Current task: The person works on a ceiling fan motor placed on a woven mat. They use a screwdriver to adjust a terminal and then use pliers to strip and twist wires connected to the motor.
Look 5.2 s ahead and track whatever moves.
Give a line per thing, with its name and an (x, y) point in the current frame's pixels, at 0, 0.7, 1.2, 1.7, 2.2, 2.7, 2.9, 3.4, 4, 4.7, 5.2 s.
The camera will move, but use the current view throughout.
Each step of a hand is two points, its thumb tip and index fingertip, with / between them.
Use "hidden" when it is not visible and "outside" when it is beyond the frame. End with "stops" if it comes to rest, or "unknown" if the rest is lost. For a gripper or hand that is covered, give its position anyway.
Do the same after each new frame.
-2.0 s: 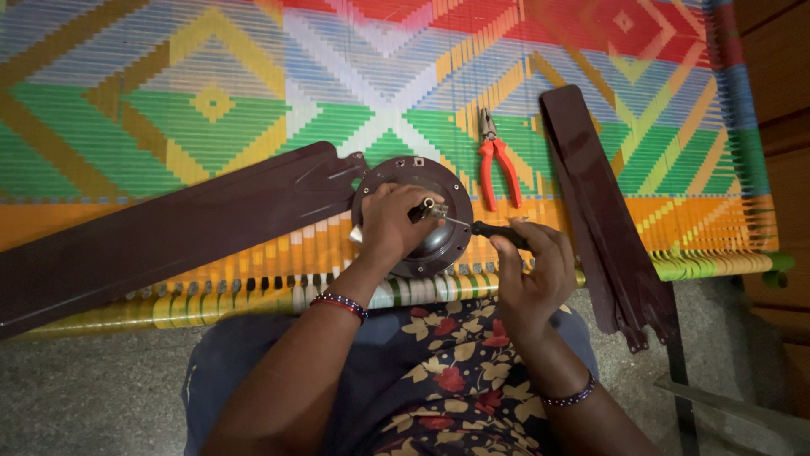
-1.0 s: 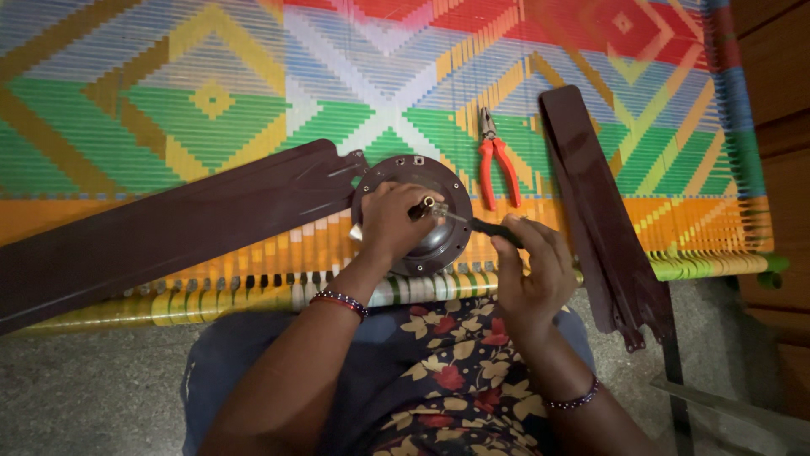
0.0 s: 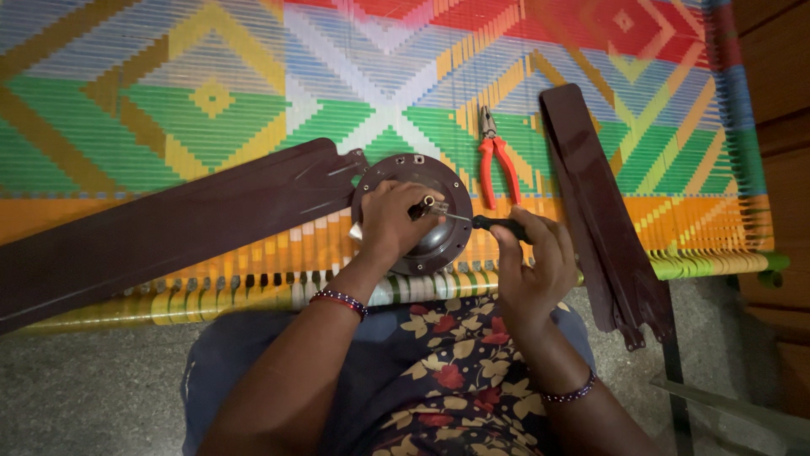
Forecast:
black-handled screwdriver: (485, 223) (481, 223) (479, 223) (542, 236) (494, 219) (501, 228) (499, 241) (493, 236) stops
white capacitor with wires: (356, 232) (356, 232) (356, 232) (356, 232) (371, 217) (385, 204) (387, 213) (390, 235) (380, 241) (366, 222) (368, 238)
left hand: (444, 222)/(439, 200) (443, 222)/(439, 200) (442, 221)/(440, 201) (430, 225)/(434, 183) (418, 218)/(413, 208) (423, 243)/(422, 231) (426, 249)/(425, 232) (398, 240)/(399, 223) (385, 228)/(362, 213) (364, 220)/(363, 205) (371, 220)/(375, 217)
right hand: (497, 223)/(515, 210) (490, 227)/(506, 212) (490, 245)/(467, 215) (551, 209)/(563, 178) (483, 228)/(488, 202) (491, 258)/(493, 221) (486, 286)/(489, 245) (430, 245)/(424, 237) (440, 241)/(440, 223) (433, 243)/(439, 238) (438, 243)/(442, 239)

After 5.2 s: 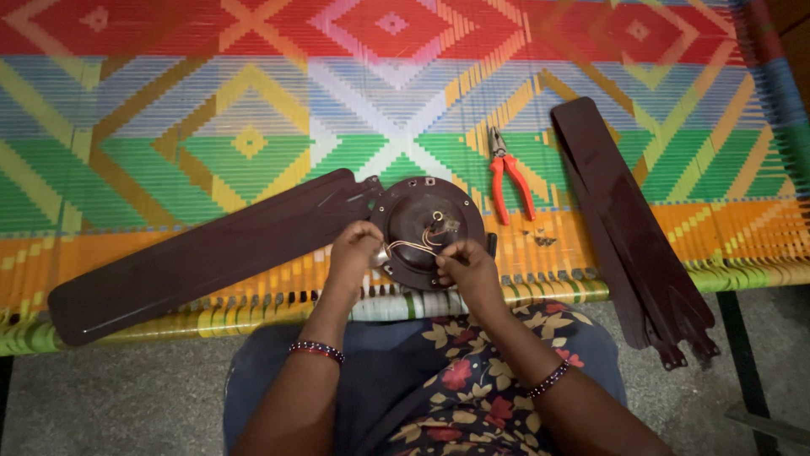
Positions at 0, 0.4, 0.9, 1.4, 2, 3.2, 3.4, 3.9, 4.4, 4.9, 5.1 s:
left hand: (378, 240)/(382, 237) (416, 259)/(409, 248) (415, 260)/(414, 257) (419, 262)/(420, 259) (423, 261)/(422, 265) (425, 273)/(423, 273) (423, 271)/(422, 270) (409, 254)/(408, 252) (418, 261)/(414, 254) (413, 249)/(415, 247) (419, 243)/(423, 238)

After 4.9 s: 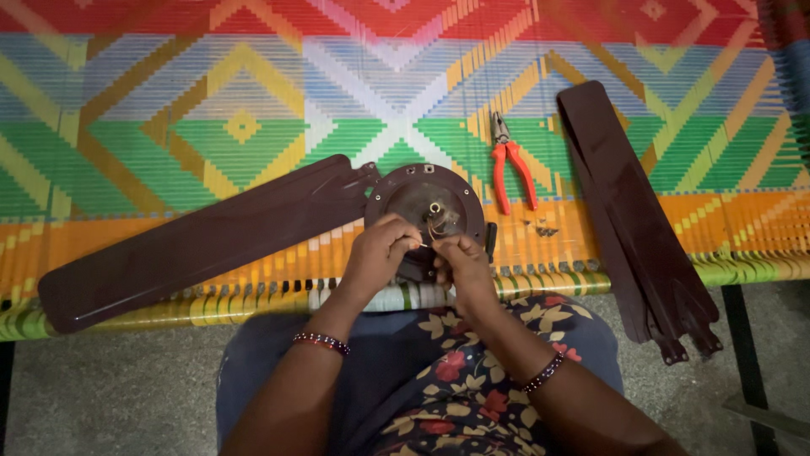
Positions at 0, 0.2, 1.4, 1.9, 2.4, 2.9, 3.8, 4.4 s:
left hand: (414, 241)/(416, 238) (420, 234)/(424, 229) (421, 234)/(424, 230) (420, 233)/(424, 228) (421, 231)/(424, 227) (423, 230)/(426, 227) (426, 233)/(431, 227) (430, 233)/(431, 229)
right hand: (439, 243)/(439, 250) (439, 241)/(436, 248) (451, 230)/(446, 205) (470, 223)/(474, 195) (488, 222)/(494, 198) (480, 220)/(483, 207) (441, 235)/(438, 238) (444, 241)/(442, 234)

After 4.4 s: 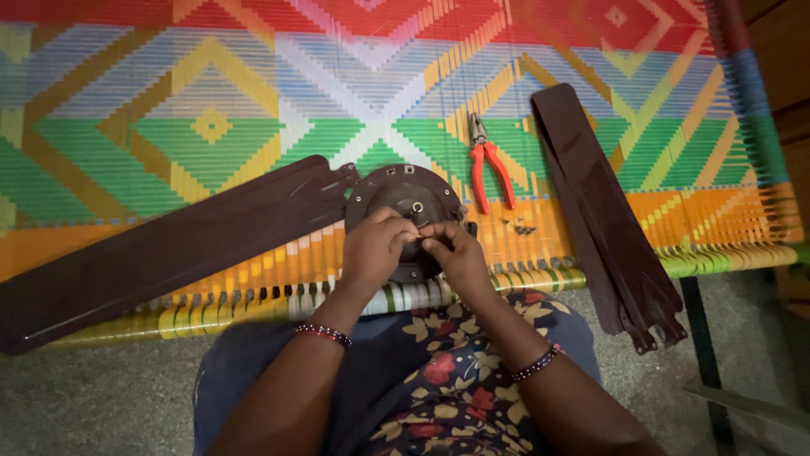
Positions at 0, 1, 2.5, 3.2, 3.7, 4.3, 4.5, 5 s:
red-handled pliers: (485, 152) (485, 152) (485, 152) (485, 152) (480, 184) (508, 349) (507, 426) (503, 447)
left hand: (413, 233)/(414, 229) (419, 236)/(419, 230) (417, 241)/(413, 233) (416, 232)/(417, 227) (411, 268)/(413, 267) (413, 342)/(416, 336) (427, 370)/(430, 372) (432, 398)/(430, 395)
right hand: (427, 241)/(424, 235) (433, 238)/(432, 242) (437, 230)/(438, 239) (499, 192)/(502, 188) (473, 197)/(489, 194) (544, 387)/(518, 334) outside/(509, 395) outside/(535, 455)

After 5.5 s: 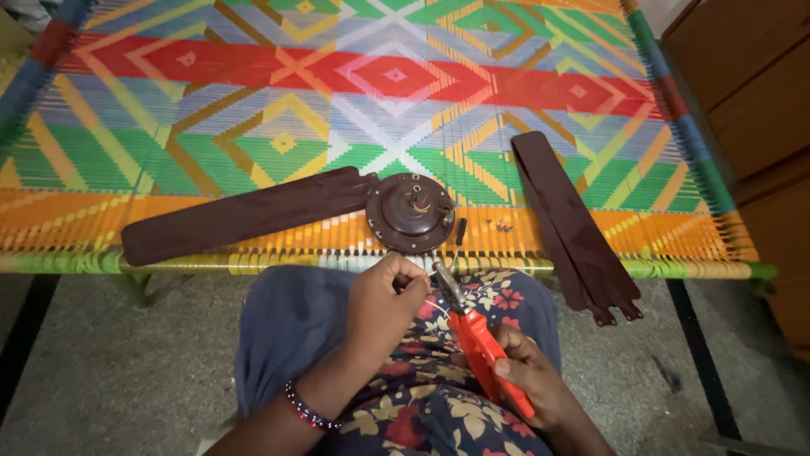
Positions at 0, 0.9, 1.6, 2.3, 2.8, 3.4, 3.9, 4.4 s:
right hand: (501, 364)/(499, 363) (489, 357)/(499, 357) (500, 353)/(495, 349) (491, 356)/(496, 353) (503, 350)/(500, 348) (496, 351)/(499, 352) (492, 349)/(491, 346) (498, 353)/(494, 348)

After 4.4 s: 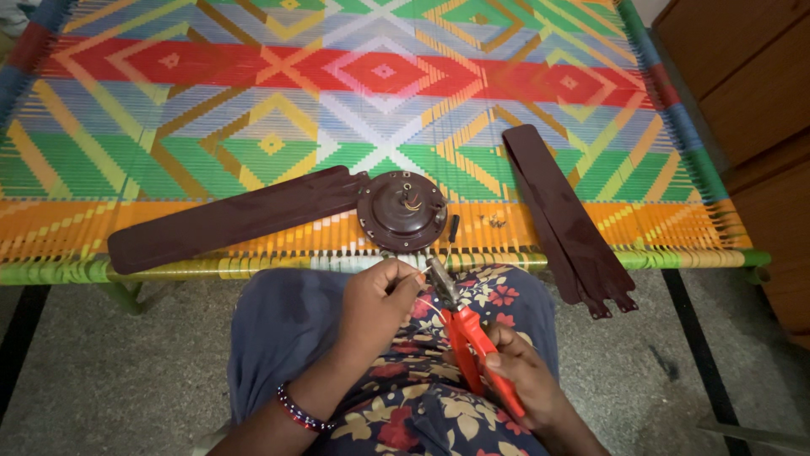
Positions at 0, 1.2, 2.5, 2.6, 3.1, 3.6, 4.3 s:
red-handled pliers: (463, 324) (482, 321) (495, 306) (494, 304) (493, 307) (498, 320) (477, 335)
white capacitor with wires: hidden hidden (418, 367) (417, 367) (413, 360) (407, 348) (396, 331)
left hand: (416, 280)/(420, 286) (416, 276)/(418, 281) (451, 318)/(448, 328) (450, 321)/(448, 330) (453, 330)/(454, 336) (444, 307)/(446, 316) (425, 287)/(430, 291)
right hand: (490, 358)/(486, 352) (483, 358)/(488, 311) (470, 317)/(479, 275) (470, 318)/(477, 276) (470, 322)/(472, 280) (488, 331)/(483, 284) (484, 356)/(475, 352)

